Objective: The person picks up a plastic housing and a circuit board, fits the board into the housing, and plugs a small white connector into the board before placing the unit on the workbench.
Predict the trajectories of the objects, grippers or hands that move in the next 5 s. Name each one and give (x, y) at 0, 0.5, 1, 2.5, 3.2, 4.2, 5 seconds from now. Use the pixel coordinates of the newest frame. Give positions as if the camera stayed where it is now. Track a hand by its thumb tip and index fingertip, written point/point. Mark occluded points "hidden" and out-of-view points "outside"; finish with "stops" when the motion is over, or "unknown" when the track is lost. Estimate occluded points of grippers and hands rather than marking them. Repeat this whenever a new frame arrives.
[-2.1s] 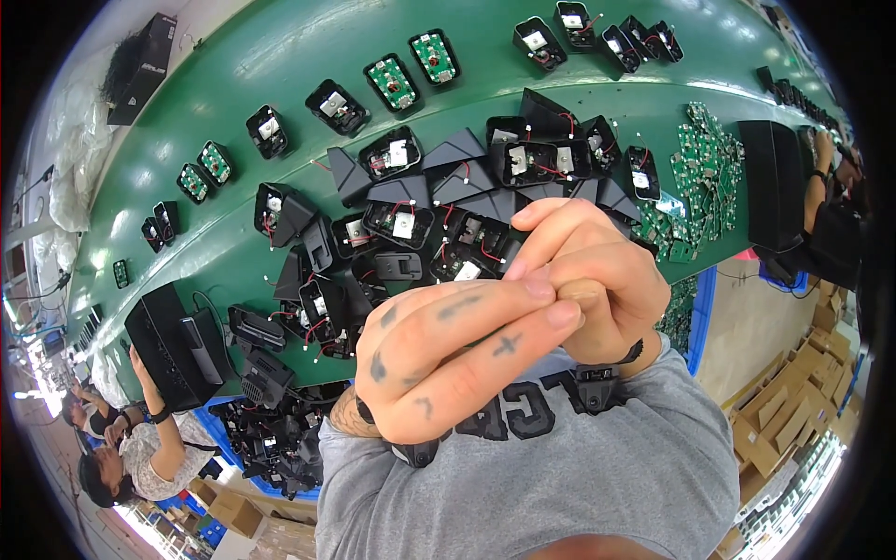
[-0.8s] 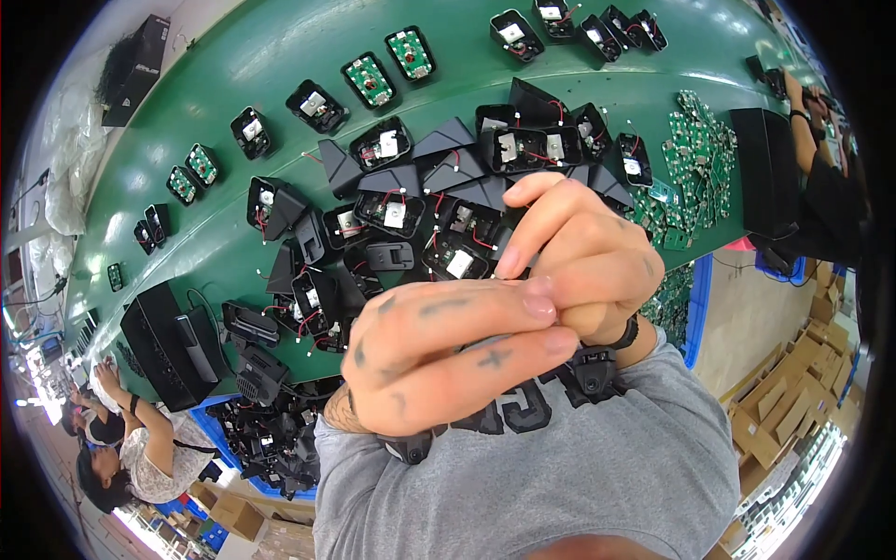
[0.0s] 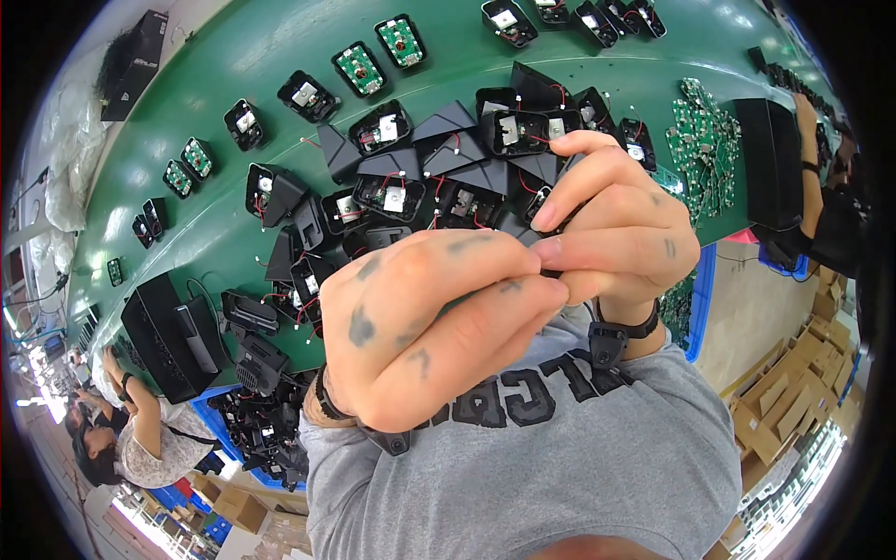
black plastic housing: (244, 125) (244, 125) (244, 125) (244, 125) (244, 125) (185, 157) (464, 305)
green circuit board: hidden hidden hidden hidden (672, 145) (687, 151) (521, 287)
pair of black plastic housings: (148, 223) (148, 223) (148, 223) (151, 221) (252, 410) hidden hidden
left hand: (511, 286)/(539, 282) (523, 286)/(539, 274) (523, 275)/(528, 257) (169, 205)/(146, 212) (255, 401)/(237, 418) (199, 142)/(191, 130) (485, 318)/(460, 247)
right hand: (539, 307)/(544, 247) (544, 301)/(539, 253) (538, 273)/(519, 261) (737, 209)/(732, 194) (662, 145)/(677, 141) (682, 174)/(699, 149) (523, 251)/(507, 233)

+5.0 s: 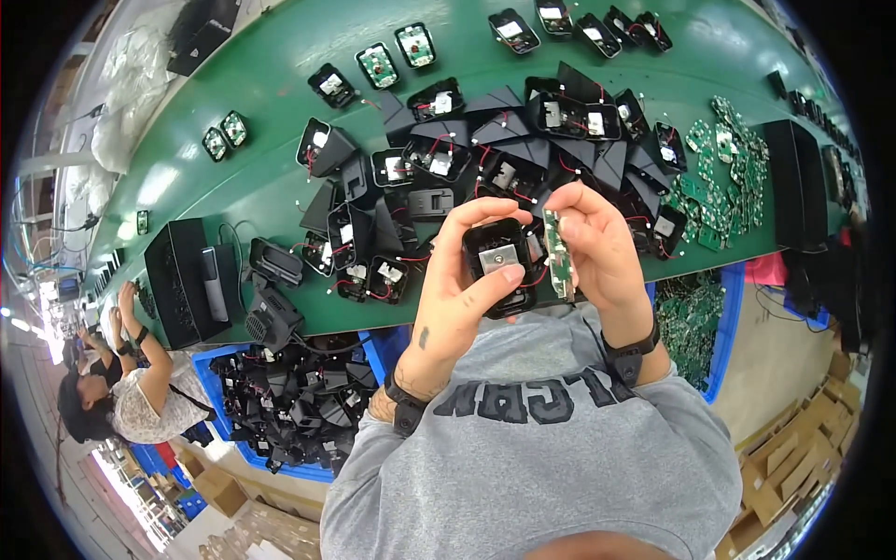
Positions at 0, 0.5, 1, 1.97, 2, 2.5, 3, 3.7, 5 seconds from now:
black plastic housing: (500, 263) (517, 258) (549, 256) (561, 254) (561, 254) (550, 234) (557, 245) (542, 250) (518, 244)
green circuit board: (557, 255) (545, 274) (551, 259) (564, 249) (565, 249) (557, 246) (560, 244) (558, 255) (526, 243)
left hand: (520, 272)/(503, 200) (529, 274)/(519, 198) (572, 295)/(547, 193) (564, 272)/(562, 205) (566, 274)/(566, 210) (547, 251)/(552, 202) (563, 272)/(551, 211) (549, 274)/(521, 226) (522, 260)/(493, 216)
right hand: (562, 215)/(547, 202) (554, 258)/(550, 235) (553, 234)/(557, 216) (557, 254)/(544, 205) (559, 257)/(543, 205) (563, 250)/(572, 223) (578, 245)/(579, 242) (574, 265)/(583, 256) (552, 244)/(551, 252)

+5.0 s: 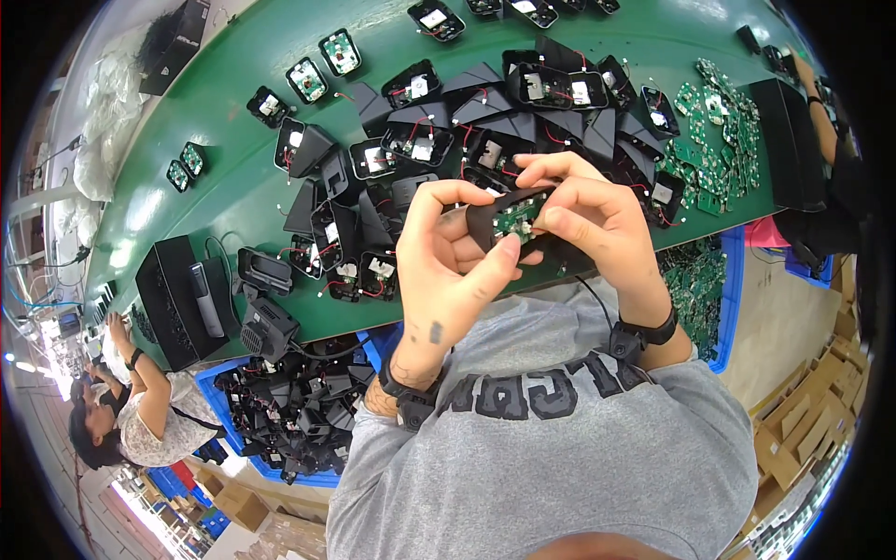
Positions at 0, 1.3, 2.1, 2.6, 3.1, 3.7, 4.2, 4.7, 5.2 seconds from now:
black plastic housing: (510, 223) (519, 195) (225, 149) (219, 155) (210, 162) stops
black plastic housing: (269, 108) (269, 108) (269, 108) (237, 127) (472, 215) (499, 220) (519, 216) (535, 245) (519, 296)
green circuit board: (518, 220) (539, 200) (227, 149) (218, 154) (207, 162) stops
green circuit board: hidden hidden (710, 128) (719, 82) (566, 236) (522, 240) (517, 216) (533, 245) (517, 272)
left hand: (515, 239)/(479, 196) (538, 228)/(488, 176) (220, 129)/(214, 126) (239, 122)/(240, 118) (471, 221)/(460, 147) (505, 234)/(478, 153) (536, 254)/(496, 164) (527, 274)/(538, 221) (515, 296)/(518, 240)
right hand: (546, 219)/(546, 228) (555, 206)/(557, 184) (705, 128)/(710, 117) (721, 100)/(722, 92) (585, 196)/(575, 178) (534, 206)/(526, 188) (538, 184)/(536, 172) (530, 253)/(511, 182) (518, 284)/(494, 214)

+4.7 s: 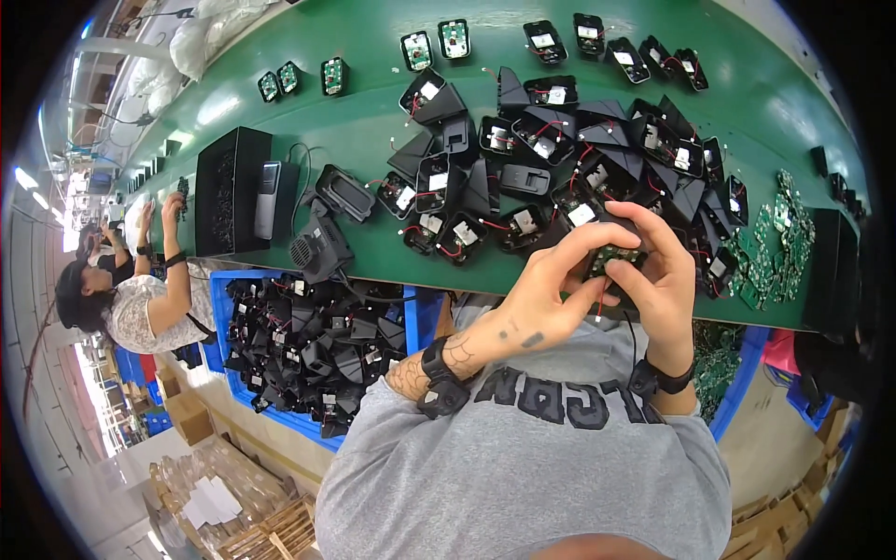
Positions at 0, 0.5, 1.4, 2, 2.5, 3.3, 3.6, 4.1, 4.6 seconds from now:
black plastic housing: (615, 262) (601, 288) (671, 310) (647, 205) (645, 190) (660, 188) (662, 198) (647, 192) (644, 202)
green circuit board: (615, 260) (600, 280) (671, 303) (644, 206) (650, 195) (659, 188) (662, 197) (657, 197) (658, 212)
left hand: (597, 285)/(626, 242) (585, 298)/(614, 245) (655, 306)/(672, 253) (637, 218)/(621, 170) (639, 211)/(636, 165) (643, 197)/(637, 169) (645, 203)/(643, 184) (645, 217)/(636, 168) (645, 231)/(639, 178)
right hand: (610, 265)/(617, 201) (594, 286)/(600, 218) (669, 308)/(687, 237) (665, 211)/(660, 196) (669, 224)/(670, 222) (682, 215)/(680, 196) (685, 215)/(679, 207) (663, 225)/(676, 221) (664, 233)/(676, 231)

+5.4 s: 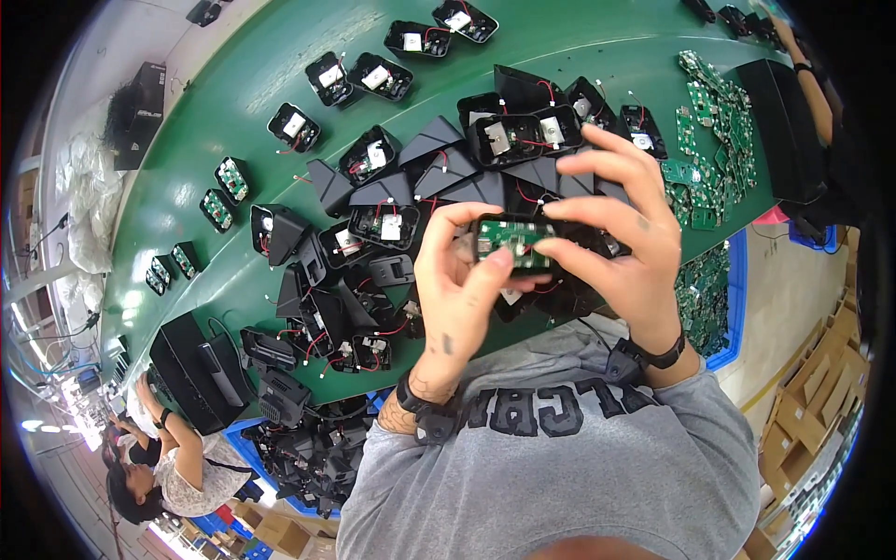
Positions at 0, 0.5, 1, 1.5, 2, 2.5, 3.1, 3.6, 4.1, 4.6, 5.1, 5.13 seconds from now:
black plastic housing: (512, 246) (516, 267) (499, 260) (285, 357) (202, 195) (202, 204) (204, 227) stops
black plastic housing: (294, 127) (294, 127) (294, 127) (294, 127) (294, 127) (223, 166) (273, 303) (433, 272) (461, 271) (460, 278) (465, 268) (466, 267)
green circuit board: (512, 246) (515, 267) (509, 252) (285, 357) (202, 192) (202, 202) (202, 226) stops
green circuit board: hidden hidden hidden hidden (674, 119) (673, 111) (604, 190) (567, 254) (564, 264) (557, 267) (527, 297) (520, 299)
left hand: (509, 251)/(491, 209) (506, 255)/(514, 229) (506, 249)/(475, 210) (281, 348)/(242, 306) (201, 193)/(191, 175) (277, 143)/(265, 133) (315, 237)/(348, 157) (421, 304)/(432, 173) (467, 306)/(456, 190) (480, 300)/(459, 210) (494, 279)/(463, 205) (495, 277)/(463, 204)
right hand: (562, 239)/(562, 221) (560, 273)/(554, 262) (537, 275)/(530, 241) (668, 197)/(665, 182) (678, 137)/(692, 126) (688, 135)/(691, 109) (632, 189)/(622, 149) (588, 226)/(572, 184) (578, 231)/(574, 204) (570, 233)/(565, 209) (543, 262)/(536, 239) (538, 266)/(530, 243)

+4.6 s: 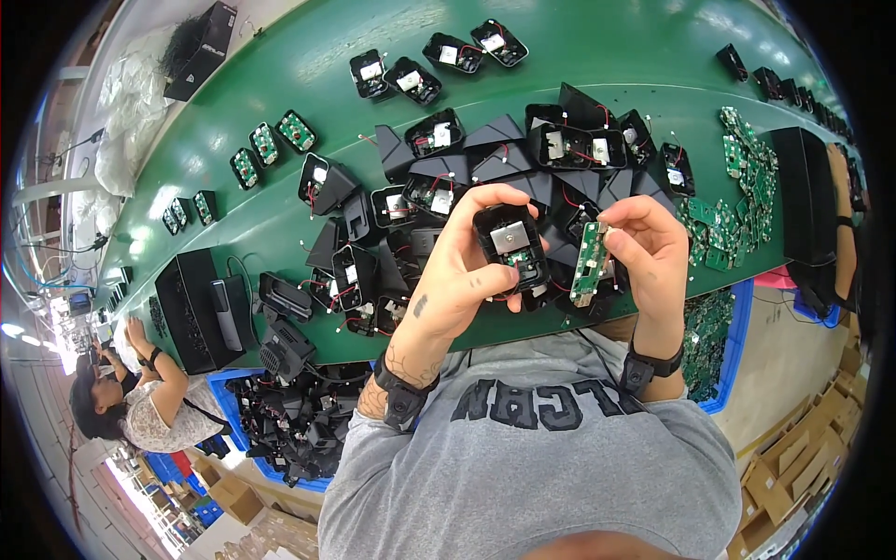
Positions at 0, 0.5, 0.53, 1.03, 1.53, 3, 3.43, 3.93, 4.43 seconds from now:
black plastic housing: (511, 248) (515, 242) (515, 241) (524, 247) (529, 258) (566, 278) (569, 244) (543, 236) (551, 253)
green circuit board: (589, 263) (560, 281) (554, 282) (553, 261) (547, 263) (554, 284) (561, 249) (542, 236) (549, 251)
left hand: (519, 276)/(515, 195) (533, 262)/(517, 192) (534, 260)/(518, 191) (536, 273)/(532, 194) (533, 315)/(529, 200) (574, 310)/(552, 216) (564, 279)/(539, 188) (561, 270)/(536, 179) (542, 260)/(527, 221)
right hand: (606, 234)/(605, 214) (580, 254)/(577, 233) (575, 255)/(572, 234) (570, 237)/(568, 216) (566, 236)/(570, 221) (564, 290)/(556, 242) (575, 269)/(581, 214) (551, 297)/(554, 271) (582, 248)/(574, 237)

